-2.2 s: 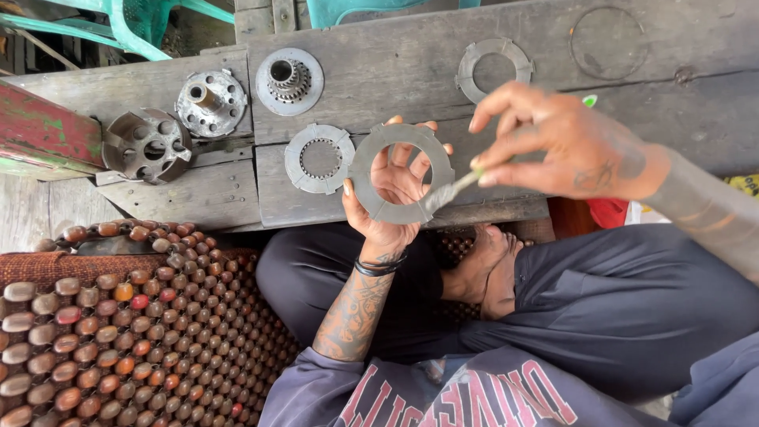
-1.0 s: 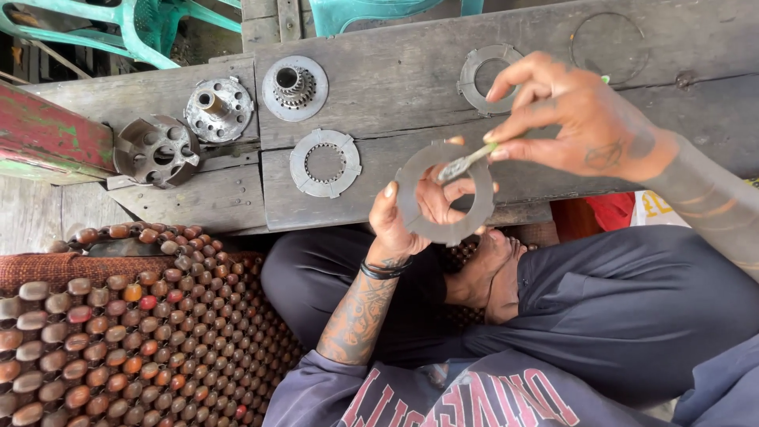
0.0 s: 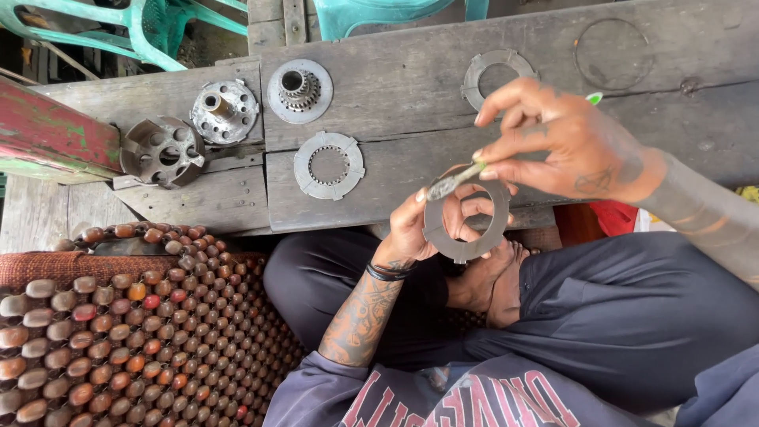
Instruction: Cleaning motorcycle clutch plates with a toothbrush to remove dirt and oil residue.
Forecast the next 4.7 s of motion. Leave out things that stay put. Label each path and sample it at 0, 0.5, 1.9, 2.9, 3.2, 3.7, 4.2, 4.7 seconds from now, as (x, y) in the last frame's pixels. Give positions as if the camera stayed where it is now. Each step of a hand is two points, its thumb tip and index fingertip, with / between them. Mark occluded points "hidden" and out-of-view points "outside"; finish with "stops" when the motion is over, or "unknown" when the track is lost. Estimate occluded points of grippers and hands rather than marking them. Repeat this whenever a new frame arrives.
grey ring-shaped clutch plate: (467, 213) (457, 194) (414, 183) (465, 215) (465, 207) (448, 204) (455, 205) (460, 206)
green and white toothbrush: (514, 146) (500, 177) (548, 109) (513, 151) (515, 134) (505, 139) (507, 152) (509, 130)
left hand: (426, 188)/(482, 163) (412, 177)/(462, 166) (365, 185)/(414, 130) (423, 209)/(493, 185) (422, 222)/(490, 174) (408, 237)/(460, 144) (415, 232)/(472, 155) (412, 227)/(478, 160)
right hand: (496, 176)/(484, 166) (490, 208)/(472, 204) (524, 130)/(522, 117) (470, 179)/(502, 192) (484, 173)/(467, 145) (475, 161)/(464, 156) (480, 180)/(465, 174) (481, 155)/(470, 141)

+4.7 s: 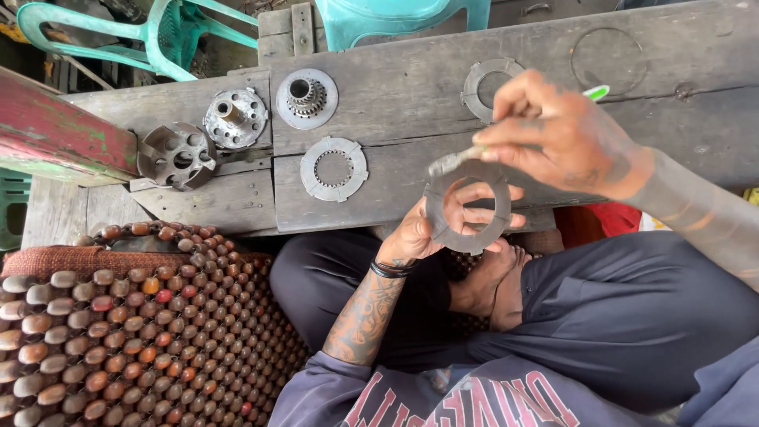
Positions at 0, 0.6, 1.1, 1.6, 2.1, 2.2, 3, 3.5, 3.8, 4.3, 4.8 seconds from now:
grey ring-shaped clutch plate: (468, 206) (465, 204) (455, 193) (456, 195) (454, 196) (452, 194) (437, 187) (431, 182) (430, 179) (435, 187) (438, 192)
green and white toothbrush: (517, 130) (506, 159) (519, 135) (518, 123) (522, 123) (525, 136) (542, 149) (543, 149) (542, 150) (551, 137) (561, 123)
left hand: (420, 226)/(487, 161) (416, 223)/(484, 162) (426, 232)/(449, 130) (424, 233)/(461, 143) (418, 236)/(450, 135) (417, 234)/(448, 133) (395, 204)/(442, 133) (393, 210)/(427, 130) (396, 207)/(422, 127) (395, 211)/(435, 132) (393, 209)/(446, 140)
right hand: (490, 155)/(478, 141) (488, 186)/(471, 177) (495, 159)/(483, 148) (494, 148)/(481, 137) (497, 141)/(489, 133) (499, 160)/(486, 151) (524, 177)/(505, 169) (523, 178)/(506, 169) (522, 179)/(505, 171) (527, 166)/(513, 157) (535, 151)/(523, 137)

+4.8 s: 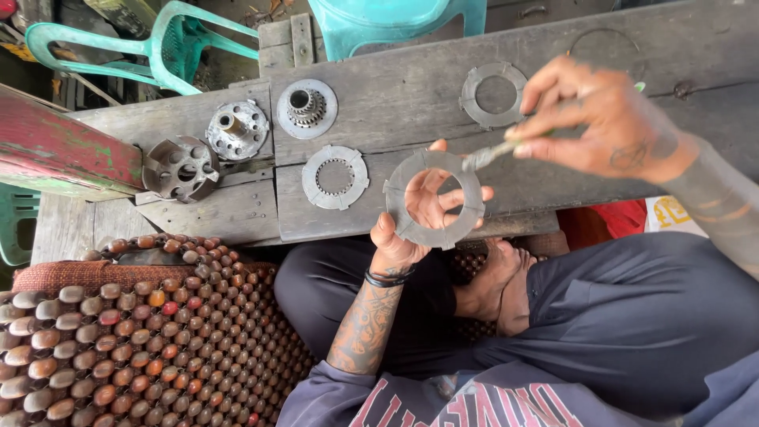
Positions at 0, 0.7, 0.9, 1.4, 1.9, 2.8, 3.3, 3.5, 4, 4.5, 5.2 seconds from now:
grey ring-shaped clutch plate: (434, 198) (433, 199) (434, 200) (431, 196) (433, 200) (440, 204) (449, 210) (451, 209) (448, 223) (466, 219) (467, 202)
green and white toothbrush: (553, 126) (533, 143) (532, 148) (545, 127) (532, 138) (529, 140) (528, 147) (537, 129) (547, 129) (523, 140) (507, 162)
left hand: (389, 216)/(441, 146) (388, 220)/(441, 144) (390, 220)/(444, 144) (385, 211)/(441, 144) (387, 218)/(443, 145) (395, 221)/(453, 150) (393, 210)/(469, 173) (396, 201)/(478, 179) (389, 212)/(483, 180) (413, 197)/(498, 183) (418, 187)/(484, 169)
right hand: (528, 154)/(515, 141) (516, 173)/(500, 165) (519, 177)/(503, 168) (527, 153)/(515, 141) (514, 166)/(500, 158) (513, 169)/(496, 161) (512, 179)/(496, 169) (514, 158)/(502, 147) (530, 154)/(519, 141) (503, 169)/(490, 159) (492, 190)/(474, 181)

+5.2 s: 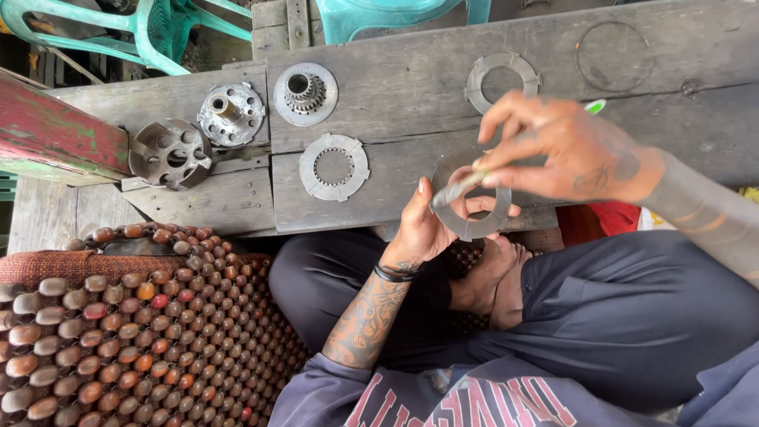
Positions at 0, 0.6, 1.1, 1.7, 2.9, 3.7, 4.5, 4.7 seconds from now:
grey ring-shaped clutch plate: (471, 195) (436, 173) (419, 173) (411, 173) (427, 185) (432, 189) (434, 192) (436, 195)
green and white toothbrush: (517, 154) (520, 159) (520, 151) (535, 153) (529, 148) (541, 139) (550, 114) (537, 146)
left hand: (422, 177)/(489, 162) (388, 177)/(443, 124) (372, 184)/(418, 128) (364, 191)/(404, 127) (376, 193)/(433, 136) (371, 196)/(438, 156) (384, 196)/(446, 144) (384, 197)/(451, 144)
right hand: (500, 183)/(482, 173) (504, 188)/(484, 179) (498, 179)/(482, 173) (512, 183)/(496, 175) (508, 175)/(489, 166) (510, 165)/(502, 160) (526, 139)/(514, 126) (518, 178)/(503, 170)

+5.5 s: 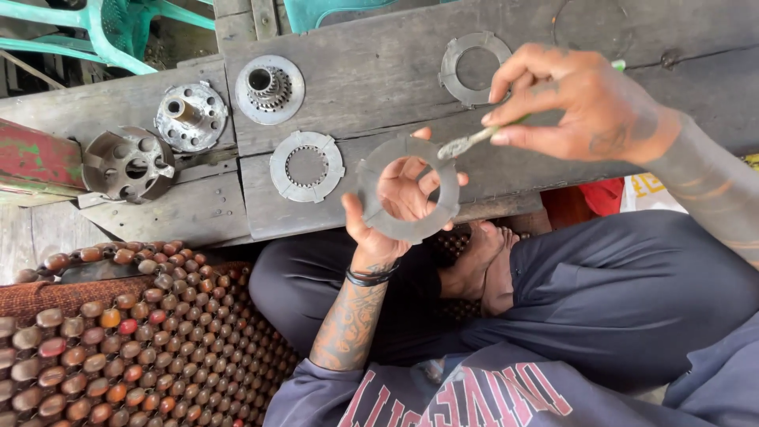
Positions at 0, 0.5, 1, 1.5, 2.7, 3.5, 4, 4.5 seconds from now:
grey ring-shaped clutch plate: (408, 189) (410, 192) (408, 189) (418, 193) (424, 198) (428, 202) (441, 208) (443, 207)
green and white toothbrush: (530, 110) (530, 104) (529, 103) (522, 108) (521, 103) (513, 109) (499, 122) (496, 135)
left hand: (347, 197)/(414, 147) (349, 196)/(426, 137) (345, 198)/(414, 153) (351, 190)/(433, 160) (362, 186)/(454, 152) (372, 187)/(456, 156) (394, 195)/(465, 179) (392, 193)/(470, 176)
right hand: (507, 142)/(493, 131) (510, 137)/(495, 123) (505, 136)/(491, 125) (496, 139)/(482, 127) (500, 130)/(486, 119) (489, 136)/(476, 127) (475, 155)/(462, 145) (470, 167)/(456, 160)

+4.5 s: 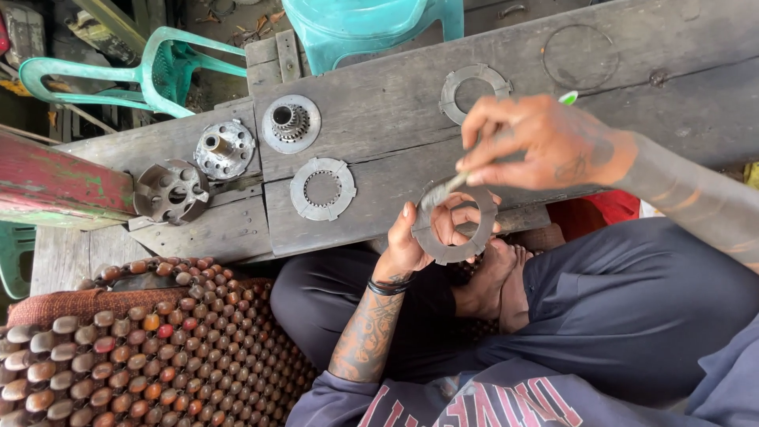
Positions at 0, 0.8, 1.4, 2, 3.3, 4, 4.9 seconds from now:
grey ring-shaped clutch plate: (454, 219) (457, 212) (449, 201) (449, 198) (412, 192) (425, 195) (428, 180)
green and white toothbrush: (499, 151) (491, 170) (487, 161) (488, 162) (505, 167) (526, 126) (544, 109)
left hand: (406, 206)/(481, 191) (417, 197)/(472, 180) (402, 189)/(458, 175) (405, 189)/(459, 171) (366, 205)/(406, 145) (377, 207)/(422, 145) (458, 210)/(435, 148)
right hand: (477, 180)/(463, 174) (472, 203)/(457, 198) (466, 190)/(459, 190) (466, 194)/(457, 193) (488, 198)/(470, 190) (504, 149)/(491, 139) (525, 119)/(517, 106)

